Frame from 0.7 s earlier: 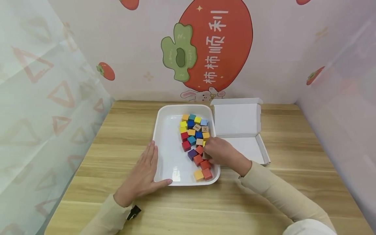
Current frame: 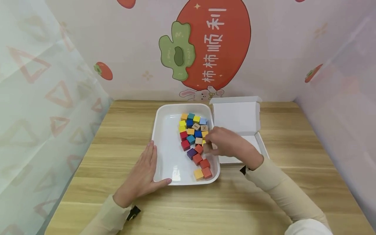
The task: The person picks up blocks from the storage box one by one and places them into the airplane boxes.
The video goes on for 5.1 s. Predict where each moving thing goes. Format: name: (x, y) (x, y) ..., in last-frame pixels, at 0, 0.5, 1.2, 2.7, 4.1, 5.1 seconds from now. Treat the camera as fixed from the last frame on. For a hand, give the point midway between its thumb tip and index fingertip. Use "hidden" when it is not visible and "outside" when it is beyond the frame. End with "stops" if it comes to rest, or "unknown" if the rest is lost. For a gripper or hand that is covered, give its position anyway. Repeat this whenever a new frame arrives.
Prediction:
brown wooden block: (207, 148) (223, 135) (218, 136) stops
orange-red block: (204, 164) (204, 164) (204, 164) (204, 164) (223, 138) (226, 136)
right hand: (208, 152) (226, 139) (219, 140) (205, 164) (225, 142) (226, 138)

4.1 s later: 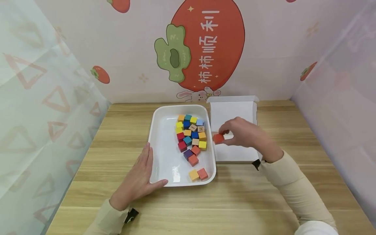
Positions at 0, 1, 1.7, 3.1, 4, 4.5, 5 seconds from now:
orange-red block: (203, 174) (203, 174) (203, 174) (202, 174) (212, 150) (228, 135) (232, 133)
right hand: (221, 142) (223, 138) (218, 137) (202, 180) (211, 156) (230, 140) (233, 138)

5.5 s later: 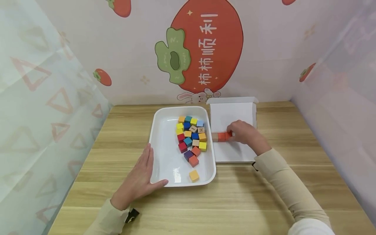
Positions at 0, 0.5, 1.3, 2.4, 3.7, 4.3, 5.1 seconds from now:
light orange block: (194, 176) (194, 176) (194, 176) (194, 176) (234, 141) (239, 137) (235, 137)
right hand: (230, 140) (230, 140) (201, 160) (194, 180) (237, 144) (242, 140) (237, 139)

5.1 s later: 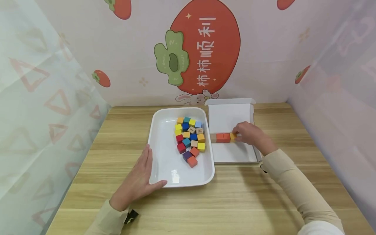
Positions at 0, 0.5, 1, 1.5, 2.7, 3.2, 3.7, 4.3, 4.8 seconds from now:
orange-red block: (192, 162) (192, 162) (192, 162) (192, 162) (189, 161) (197, 152) (228, 138) (244, 136) (241, 136)
right hand: (235, 139) (230, 137) (207, 144) (197, 162) (189, 164) (198, 156) (230, 142) (246, 140) (242, 138)

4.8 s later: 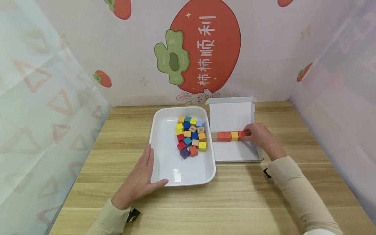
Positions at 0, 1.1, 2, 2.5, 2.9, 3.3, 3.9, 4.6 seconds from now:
orange-red block: (193, 151) (193, 151) (193, 151) (193, 151) (193, 151) (208, 145) (251, 134) (249, 135)
right hand: (244, 137) (222, 135) (193, 154) (192, 154) (194, 154) (209, 148) (253, 137) (250, 138)

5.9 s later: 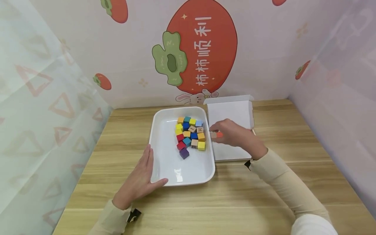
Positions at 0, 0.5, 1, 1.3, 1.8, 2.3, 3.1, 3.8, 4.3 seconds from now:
yellow block: (201, 146) (201, 146) (199, 146) (200, 147) (204, 137) (217, 134) (214, 140) stops
right hand: (211, 138) (200, 148) (200, 147) (200, 147) (204, 140) (218, 137) (213, 143) (198, 144) (185, 156)

